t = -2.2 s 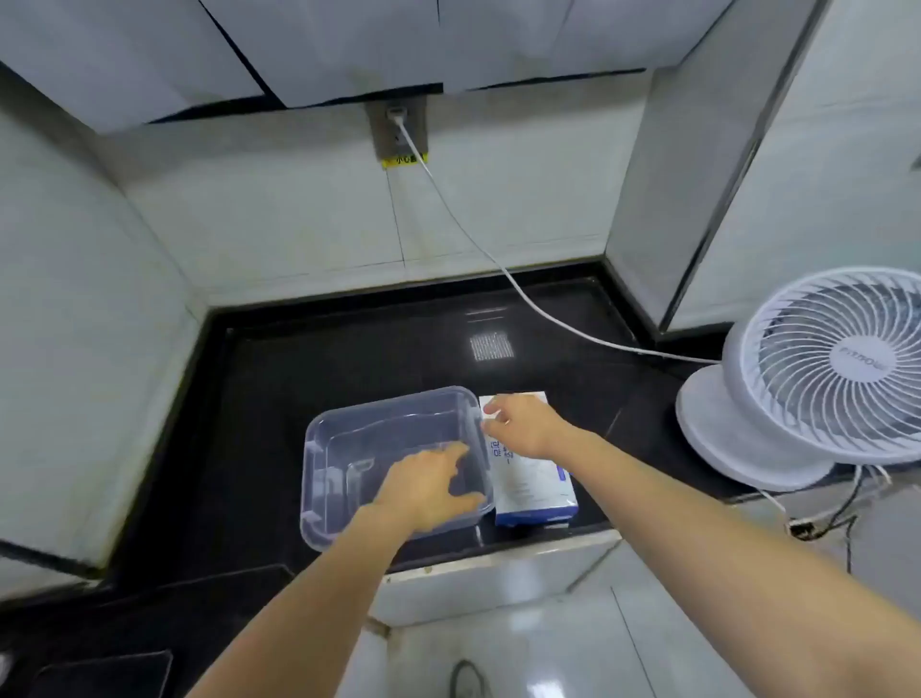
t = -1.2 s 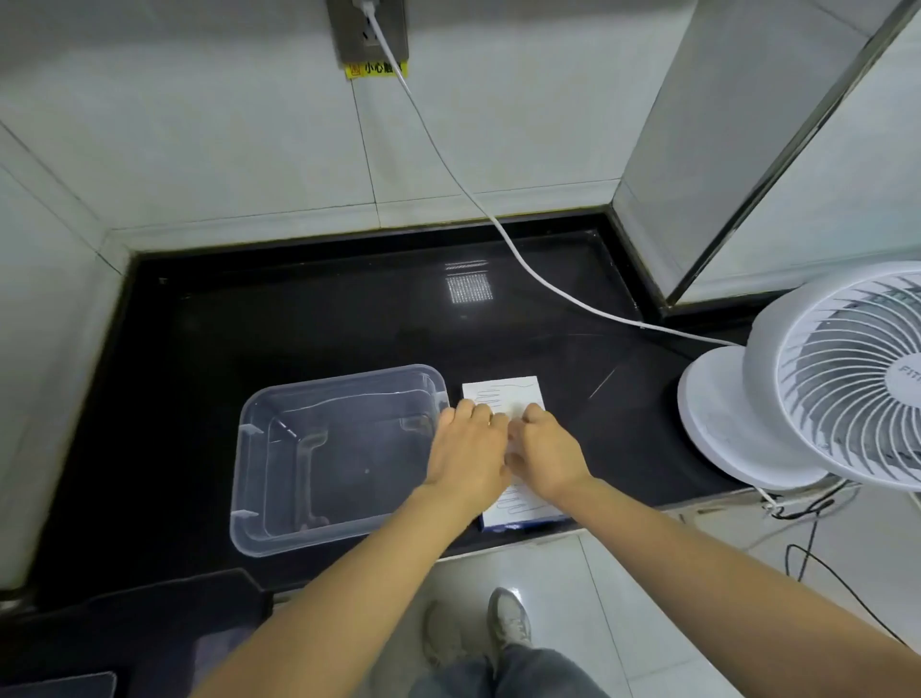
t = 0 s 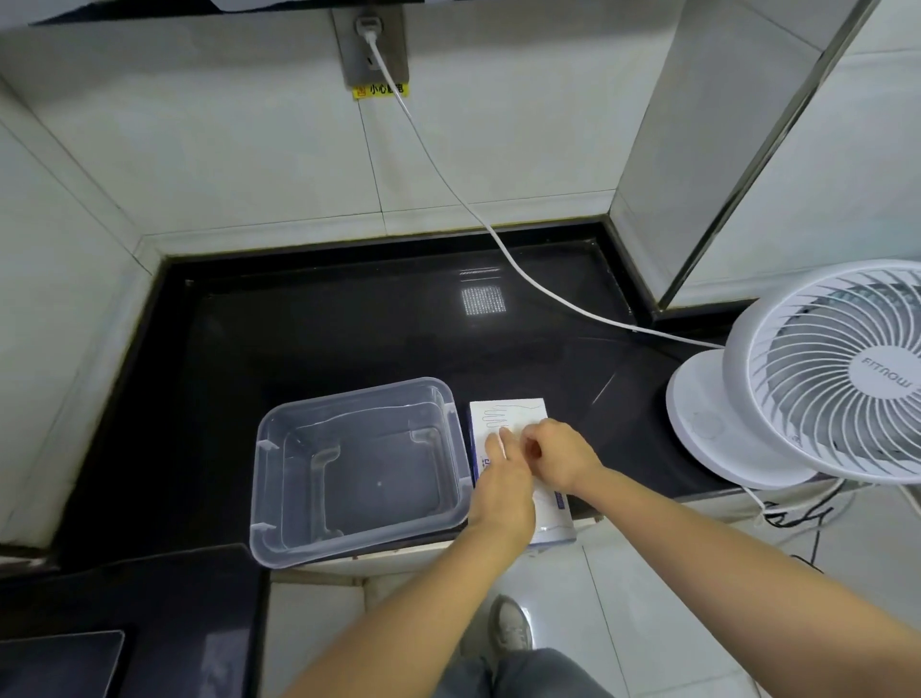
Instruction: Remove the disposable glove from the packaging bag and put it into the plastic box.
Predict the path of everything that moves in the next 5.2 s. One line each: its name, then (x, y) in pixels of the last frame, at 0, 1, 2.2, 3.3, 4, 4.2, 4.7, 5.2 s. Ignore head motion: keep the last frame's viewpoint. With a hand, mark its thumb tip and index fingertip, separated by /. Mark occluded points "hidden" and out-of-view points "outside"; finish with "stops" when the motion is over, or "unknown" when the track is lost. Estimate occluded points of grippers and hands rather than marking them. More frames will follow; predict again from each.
clear disposable glove: hidden (514, 441) (516, 347) (343, 454) (378, 484) stops
left hand: (509, 486)/(497, 419) (528, 484)/(488, 432) (463, 369)/(452, 362) (314, 403)/(316, 412) (346, 445)/(326, 450) (338, 472)/(327, 438) (352, 527)/(353, 466) (339, 482)/(331, 431)
right hand: (525, 452)/(526, 462) (510, 429)/(530, 445) (527, 378)/(507, 367) (350, 431)/(360, 422) (379, 467)/(370, 448) (390, 479)/(376, 450) (376, 494)/(371, 461) (373, 427)/(365, 419)

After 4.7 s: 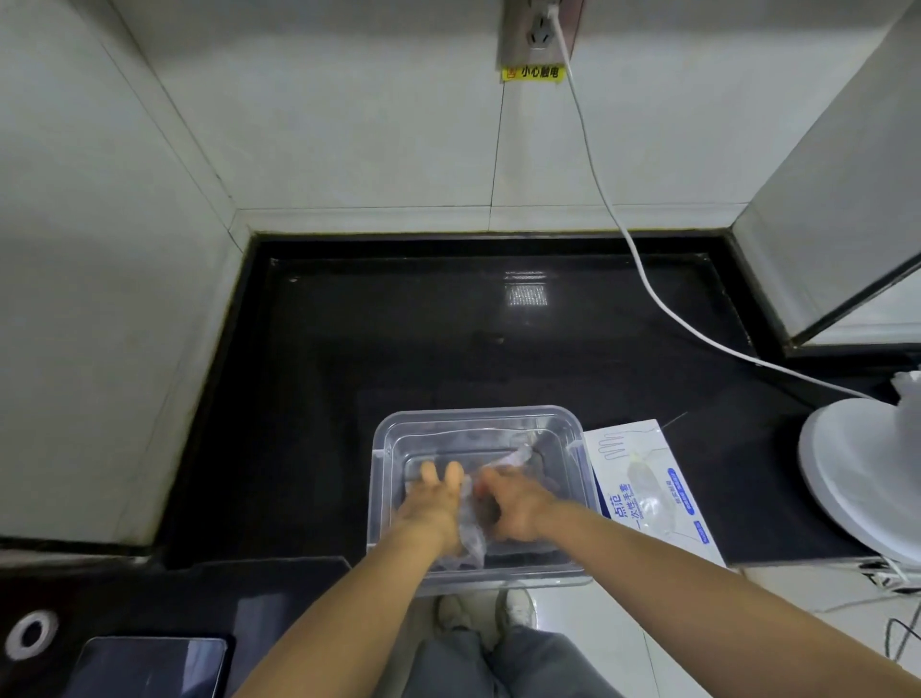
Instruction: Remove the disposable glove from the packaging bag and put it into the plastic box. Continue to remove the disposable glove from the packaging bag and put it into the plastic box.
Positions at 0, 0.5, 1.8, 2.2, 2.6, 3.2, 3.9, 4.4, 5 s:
white and blue glove packaging bag: (649, 499) (649, 499) (639, 515) (638, 515) (647, 513) stops
clear disposable glove: hidden hidden (658, 488) (671, 453) (668, 433) (523, 461) (488, 490) (488, 472) (486, 500)
left hand: (457, 554)/(456, 485) (450, 505)/(439, 447) (658, 551)/(626, 474) (654, 551)/(619, 463) (631, 456)/(632, 438) (482, 426)/(477, 425) (492, 429)/(494, 432) (421, 446)/(419, 440) (456, 505)/(455, 467)
right hand: (483, 520)/(473, 481) (497, 453)/(487, 443) (651, 482)/(661, 491) (678, 439)/(685, 452) (682, 393)/(696, 401) (525, 424)/(545, 434) (495, 456)/(499, 437) (539, 451)/(528, 417) (483, 511)/(465, 477)

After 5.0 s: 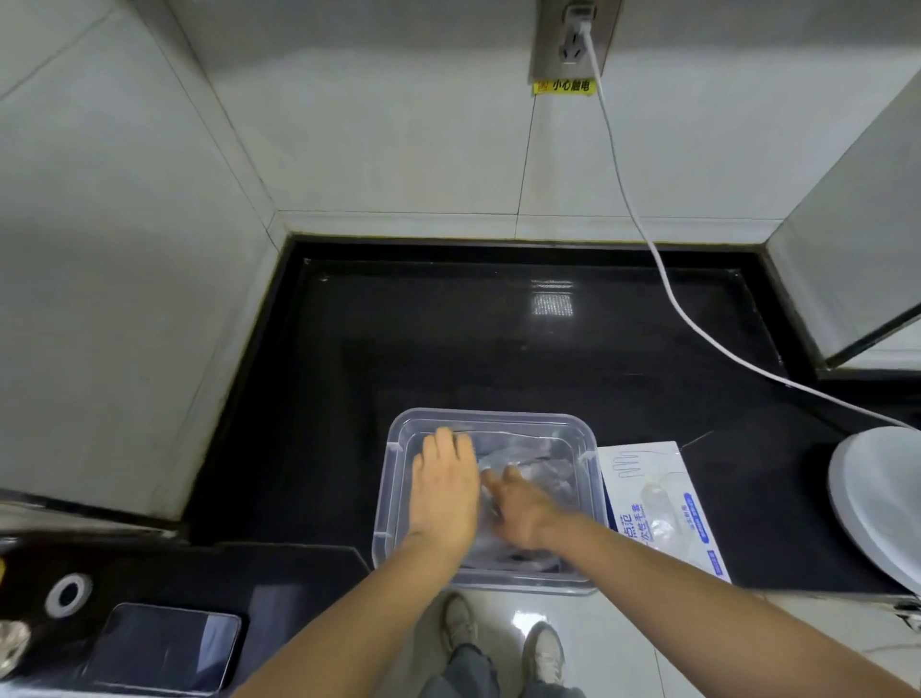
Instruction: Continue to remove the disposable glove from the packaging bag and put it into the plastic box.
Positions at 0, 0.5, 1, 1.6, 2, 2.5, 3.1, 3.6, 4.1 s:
white and blue glove packaging bag: (661, 520) (661, 520) (661, 520) (641, 546) (638, 542) (639, 543) (646, 542) stops
clear disposable glove: hidden hidden hidden hidden (678, 525) (681, 482) (635, 448) (538, 486) (514, 510)
left hand: (467, 506)/(468, 468) (467, 553)/(455, 466) (553, 455)/(549, 443) (641, 529)/(643, 504) (638, 539)/(632, 502) (635, 543)/(629, 500) (660, 437)/(618, 405) (521, 464)/(511, 445) (494, 439)/(495, 438)
right hand: (494, 514)/(477, 480) (513, 511)/(504, 453) (626, 441)/(625, 454) (663, 530)/(675, 545) (670, 517)/(676, 526) (683, 463)/(686, 469) (620, 467)/(630, 435) (544, 452)/(543, 456) (503, 478)/(503, 451)

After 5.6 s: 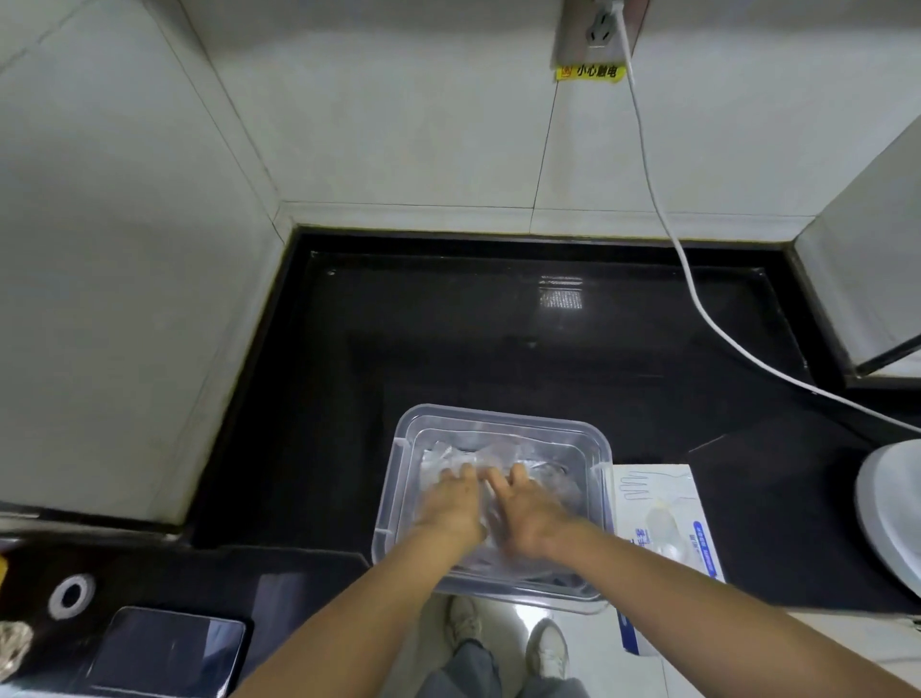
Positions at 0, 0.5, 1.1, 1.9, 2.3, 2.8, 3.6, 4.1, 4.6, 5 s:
clear disposable glove: (494, 507) (506, 515) (554, 559) (554, 559) (554, 559) (554, 559) hidden hidden hidden hidden
clear disposable glove: hidden hidden hidden (674, 496) (690, 491) (595, 469) (534, 525) (507, 478) (497, 504) (492, 509)
left hand: (474, 521)/(467, 469) (474, 489)/(466, 464) (670, 572)/(660, 506) (676, 603)/(640, 494) (654, 444)/(663, 454) (562, 449)/(581, 442) (535, 440)/(527, 444) (449, 422)/(445, 443) (455, 464)/(447, 453) (479, 493)/(478, 458)
right hand: (493, 527)/(480, 467) (513, 472)/(498, 458) (679, 547)/(666, 538) (712, 489)/(719, 495) (731, 491)/(724, 435) (627, 423)/(579, 459) (534, 483)/(527, 434) (562, 489)/(559, 469) (522, 504)/(489, 472) (504, 521)/(484, 461)

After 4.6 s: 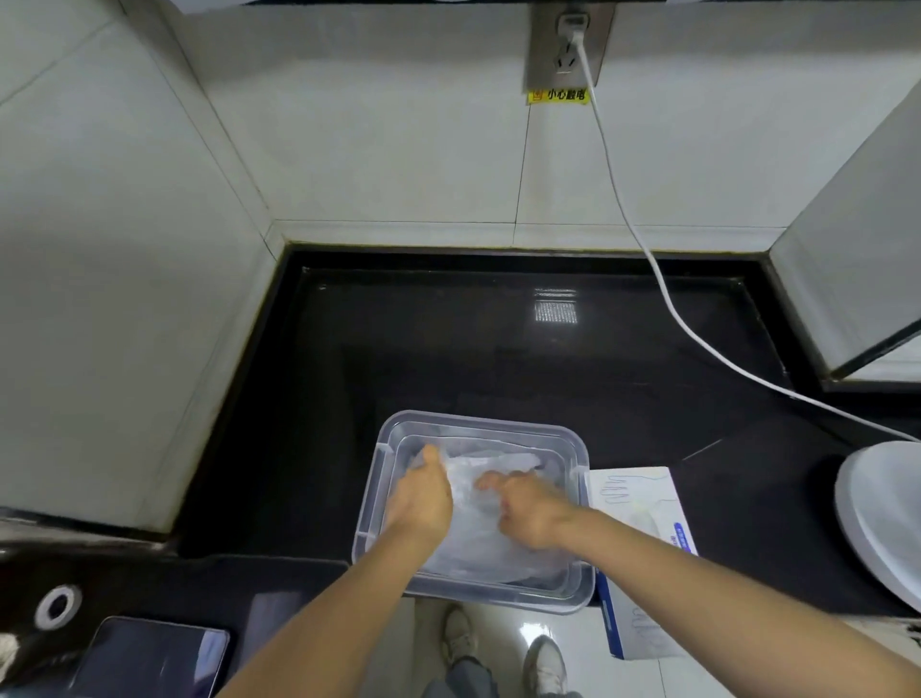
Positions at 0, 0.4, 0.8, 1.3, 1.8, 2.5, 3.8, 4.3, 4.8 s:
clear disposable glove: (482, 511) (478, 517) (469, 513) (456, 503) (456, 503) (456, 503) hidden hidden hidden
clear disposable glove: hidden hidden hidden hidden (677, 563) (720, 509) (508, 499) (483, 513) (475, 514)
left hand: (438, 470)/(431, 460) (462, 499)/(463, 465) (447, 517)/(442, 460) (629, 486)/(630, 484) (656, 597)/(633, 527) (659, 593)/(637, 525) (479, 439)/(473, 462) (440, 461)/(440, 453) (465, 504)/(461, 459)
right hand: (504, 509)/(472, 478) (488, 527)/(468, 468) (493, 535)/(477, 466) (656, 527)/(640, 523) (668, 548)/(661, 561) (709, 475)/(698, 464) (521, 496)/(520, 500) (477, 478)/(458, 459) (497, 530)/(472, 463)

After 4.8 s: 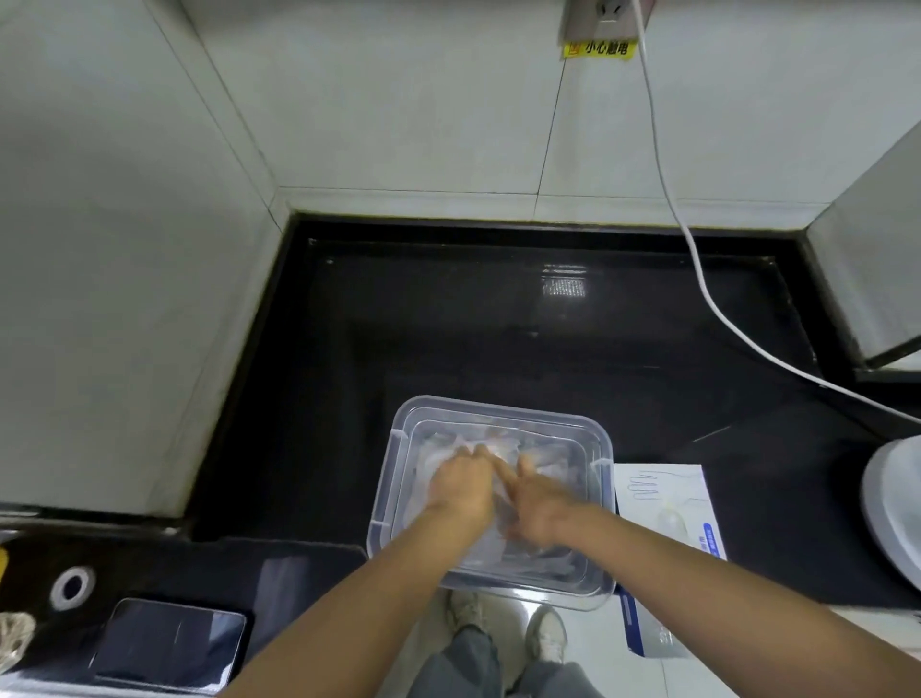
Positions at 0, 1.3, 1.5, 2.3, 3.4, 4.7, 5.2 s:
clear disposable glove: (494, 504) (521, 530) (521, 530) (521, 530) (521, 530) hidden hidden
clear disposable glove: hidden hidden (695, 547) (690, 537) (629, 499) (486, 496) (516, 505)
left hand: (482, 492)/(477, 445) (668, 587)/(660, 520) (676, 596)/(660, 514) (676, 597)/(660, 515) (601, 429)/(623, 463) (461, 536)/(449, 449) (491, 458)/(492, 438)
right hand: (514, 518)/(488, 449) (685, 534)/(674, 544) (706, 518)/(708, 532) (686, 535)/(698, 530) (633, 458)/(627, 469) (536, 528)/(496, 450) (583, 441)/(575, 450)

